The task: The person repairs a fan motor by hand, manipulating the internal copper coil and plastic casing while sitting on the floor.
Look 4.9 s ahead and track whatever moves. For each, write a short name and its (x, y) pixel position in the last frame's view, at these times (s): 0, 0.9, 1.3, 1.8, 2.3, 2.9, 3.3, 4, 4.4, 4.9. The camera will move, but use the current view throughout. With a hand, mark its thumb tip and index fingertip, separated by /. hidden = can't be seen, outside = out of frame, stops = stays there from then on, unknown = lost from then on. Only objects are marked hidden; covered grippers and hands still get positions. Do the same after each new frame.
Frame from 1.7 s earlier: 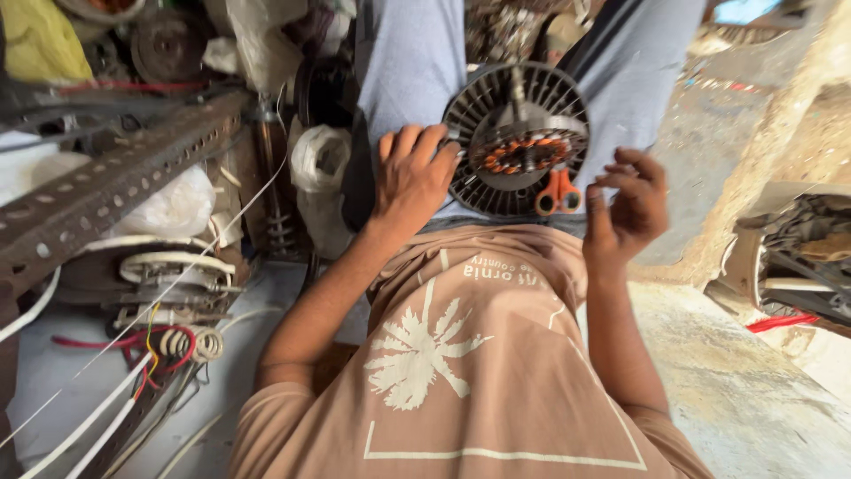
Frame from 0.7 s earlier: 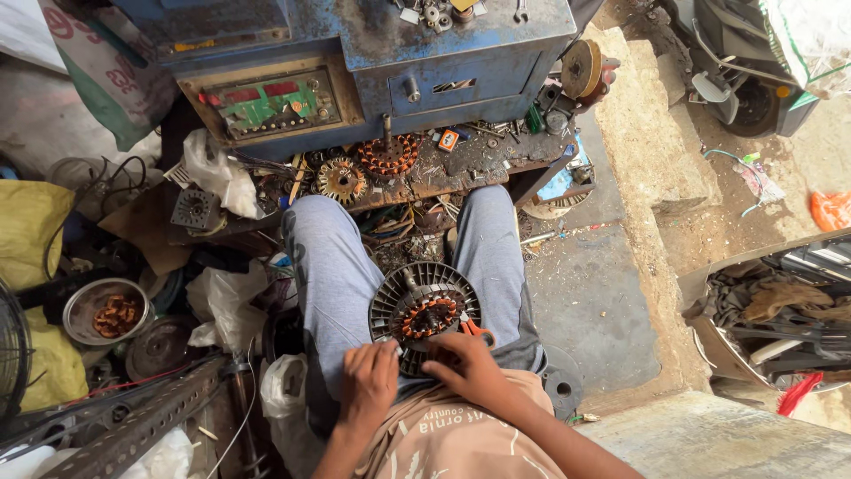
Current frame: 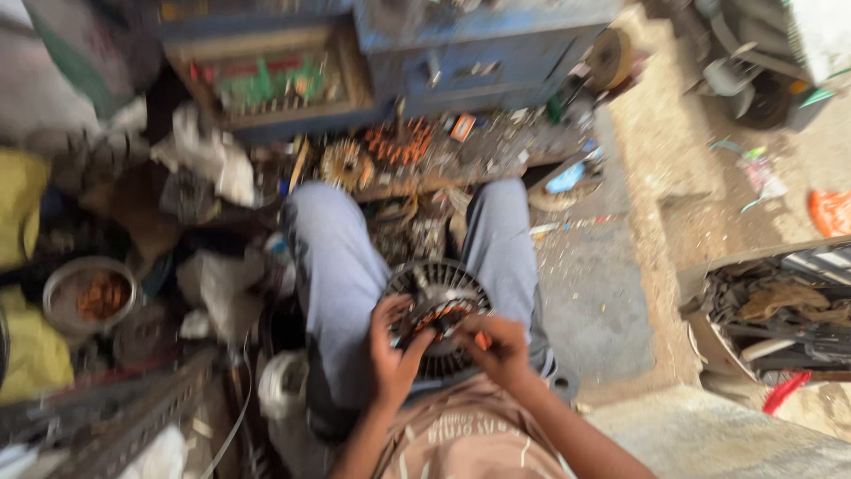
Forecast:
fan stator with copper coils and shaft: (437, 315) (441, 297) (443, 296) (445, 296) (448, 298) (445, 304) (440, 300) (455, 311) (455, 302) (455, 302)
left hand: (430, 325)/(399, 295) (435, 309)/(432, 291) (437, 307)/(434, 293) (441, 308)/(436, 291) (439, 305)/(433, 295) (432, 307)/(428, 289) (434, 303)/(435, 295) (388, 318)/(395, 303) (395, 329)/(392, 317) (405, 333)/(400, 328)
right hand: (457, 335)/(461, 329) (460, 303)/(451, 300) (452, 299)/(446, 295) (454, 301)/(445, 294) (465, 313)/(444, 298) (449, 301)/(458, 289) (441, 288)/(467, 292) (449, 310)/(466, 307) (501, 305)/(510, 292) (501, 326)/(506, 321)

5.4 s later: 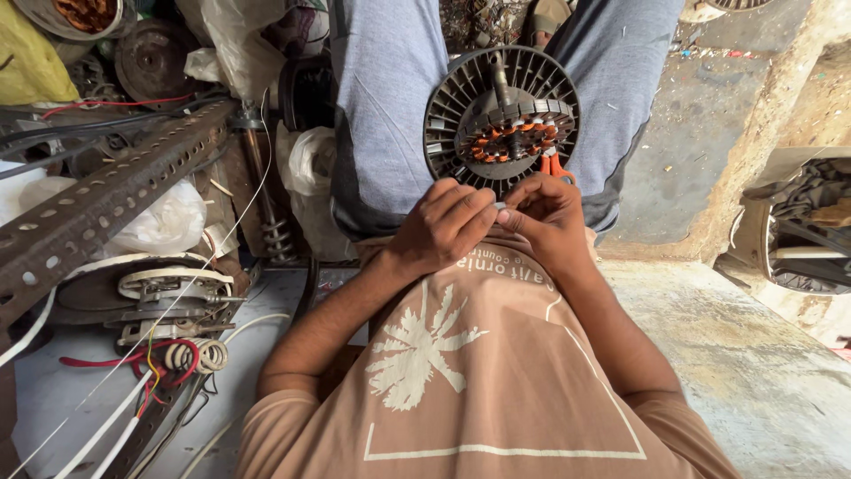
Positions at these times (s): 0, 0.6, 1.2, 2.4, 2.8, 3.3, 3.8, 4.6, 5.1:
small white insulation strip: (500, 205) (521, 178) (512, 121) hidden hidden hidden hidden hidden hidden
left hand: (488, 220)/(486, 210) (493, 154)/(458, 120) (495, 117)/(493, 92) (505, 122)/(501, 98) (498, 127)/(482, 116) (495, 125)/(488, 104) (490, 125)/(489, 97) (503, 134)/(496, 123) (502, 127)/(495, 120)
right hand: (501, 215)/(513, 203) (525, 180)/(531, 178) (524, 120)/(516, 116) (524, 123)/(513, 110) (524, 123)/(515, 115) (527, 132)/(508, 117) (523, 124)/(503, 111) (513, 116)/(541, 120) (516, 124)/(545, 126)

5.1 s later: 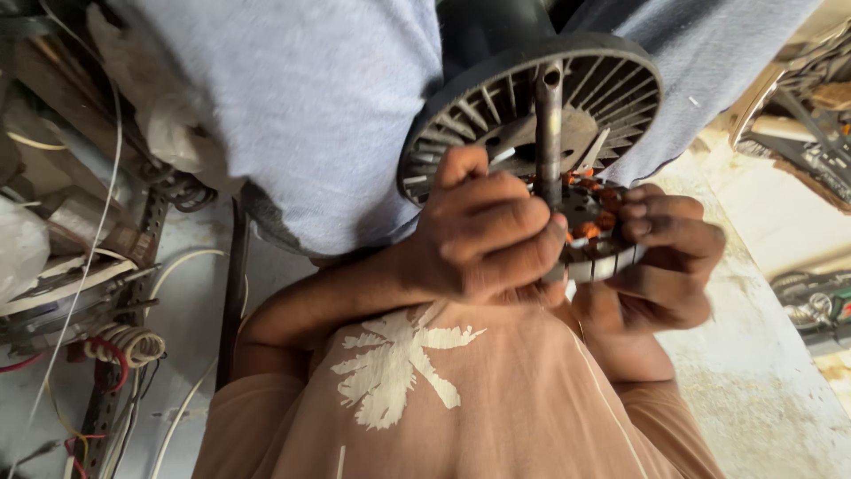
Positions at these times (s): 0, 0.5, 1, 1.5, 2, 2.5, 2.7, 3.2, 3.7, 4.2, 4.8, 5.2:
fan stator with copper coils and shaft: (561, 229) (569, 253) (573, 242) (573, 242) (573, 242) (554, 240) (566, 229) (561, 224) (568, 227) (570, 225) (558, 250) (555, 226)
small white insulation strip: hidden hidden hidden hidden (495, 311) (566, 300) (603, 294) (587, 272) hidden hidden hidden hidden
left hand: (569, 289)/(555, 238) (463, 306)/(479, 274) (440, 236)/(435, 226) (455, 215)/(456, 196) (485, 303)/(478, 296) (534, 324)/(520, 280) (552, 298)/(547, 272) (558, 287)/(561, 250) (562, 281)/(577, 254) (565, 273)/(584, 250) (572, 304)/(568, 246) (563, 276)/(562, 232)
right hand: (588, 271)/(626, 279) (612, 319)/(638, 300) (647, 315)/(662, 307) (635, 305)/(644, 312) (497, 327)/(508, 307) (587, 305)/(600, 331) (609, 285)/(639, 312) (601, 273)/(608, 282) (594, 270)/(605, 280) (599, 261)/(598, 275) (604, 297)/(640, 269) (590, 269)/(624, 263)

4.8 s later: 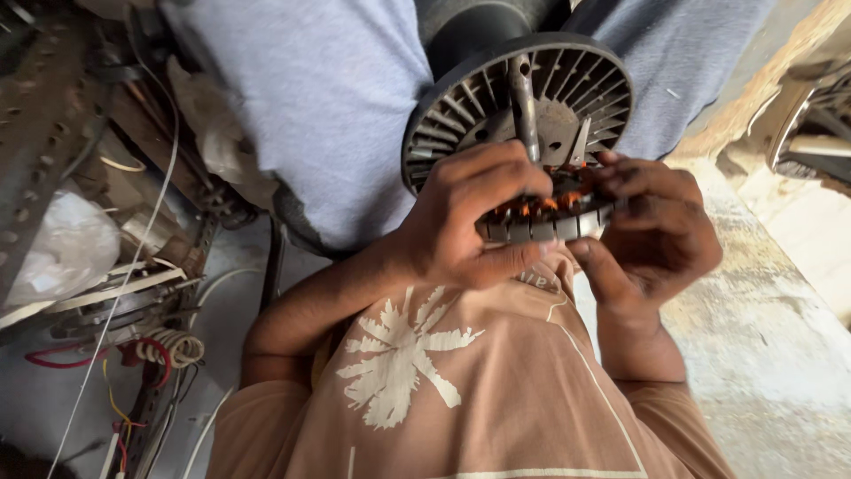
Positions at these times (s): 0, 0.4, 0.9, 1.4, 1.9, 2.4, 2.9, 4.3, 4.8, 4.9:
fan stator with copper coils and shaft: (545, 213) (540, 185) (537, 184) (545, 253) (562, 334) stops
left hand: (554, 251)/(545, 199) (547, 231)/(541, 190) (551, 239)/(542, 193) (457, 252)/(451, 229) (432, 213)/(434, 199) (456, 216)/(447, 201) (421, 199)/(452, 187) (447, 213)/(467, 203) (468, 226)/(461, 219) (467, 227)/(456, 220)
right hand: (582, 238)/(617, 211) (570, 219)/(609, 215) (539, 245)/(583, 236) (594, 255)/(594, 249) (639, 277)/(652, 269) (616, 276)/(627, 275) (631, 246)/(640, 246) (628, 234)/(636, 232) stops

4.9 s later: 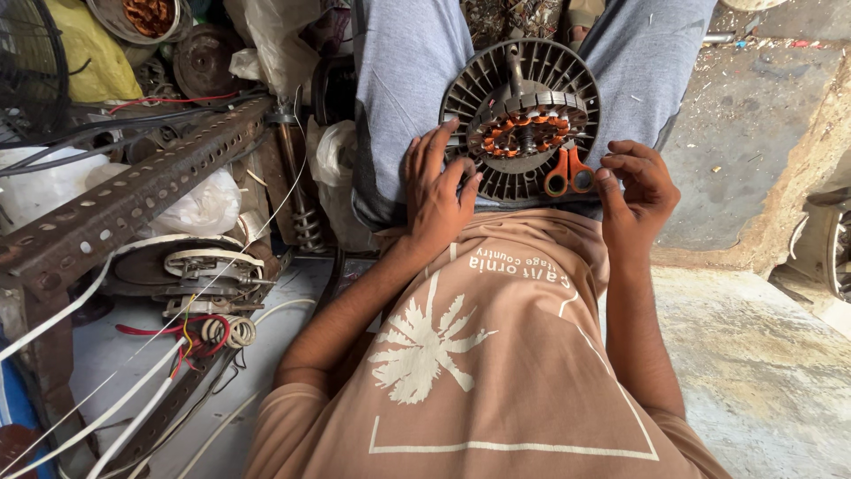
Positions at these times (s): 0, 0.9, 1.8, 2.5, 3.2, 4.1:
fan stator with copper coils and shaft: (525, 125) (525, 125) (525, 125) (525, 125) (530, 154) (535, 142)
small white insulation strip: hidden (500, 210) (499, 218) (527, 199) (561, 176) hidden
left hand: (478, 177)/(469, 169) (491, 200)/(489, 193) (489, 217)/(493, 205) (497, 226)/(494, 217) (533, 175)/(529, 131) (532, 169)/(522, 154)
right hand: (603, 169)/(607, 160) (506, 220)/(509, 200) (501, 225)/(505, 215) (508, 231)/(535, 233) (573, 176)/(576, 174) (553, 165)/(547, 158)

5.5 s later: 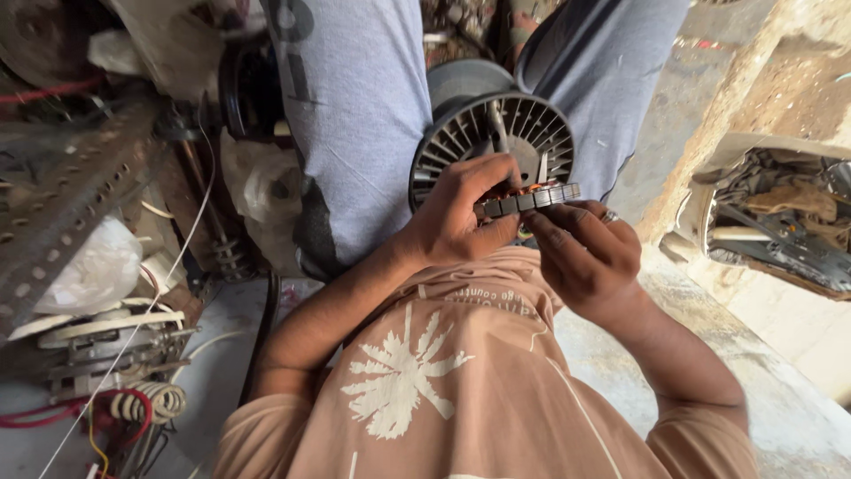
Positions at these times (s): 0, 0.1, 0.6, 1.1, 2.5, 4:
fan stator with copper coils and shaft: (527, 200) (526, 188) (514, 190) (515, 192) (522, 228) (541, 242)
left hand: (517, 214)/(509, 192) (508, 208)/(506, 186) (529, 225)/(507, 191) (520, 226)/(510, 196) (518, 254)/(501, 230) (527, 253)/(524, 233)
right hand: (541, 224)/(530, 207) (539, 224)/(533, 204) (535, 204)/(564, 198) (534, 207)/(576, 206) (602, 207)/(602, 189) (554, 258)/(567, 259)

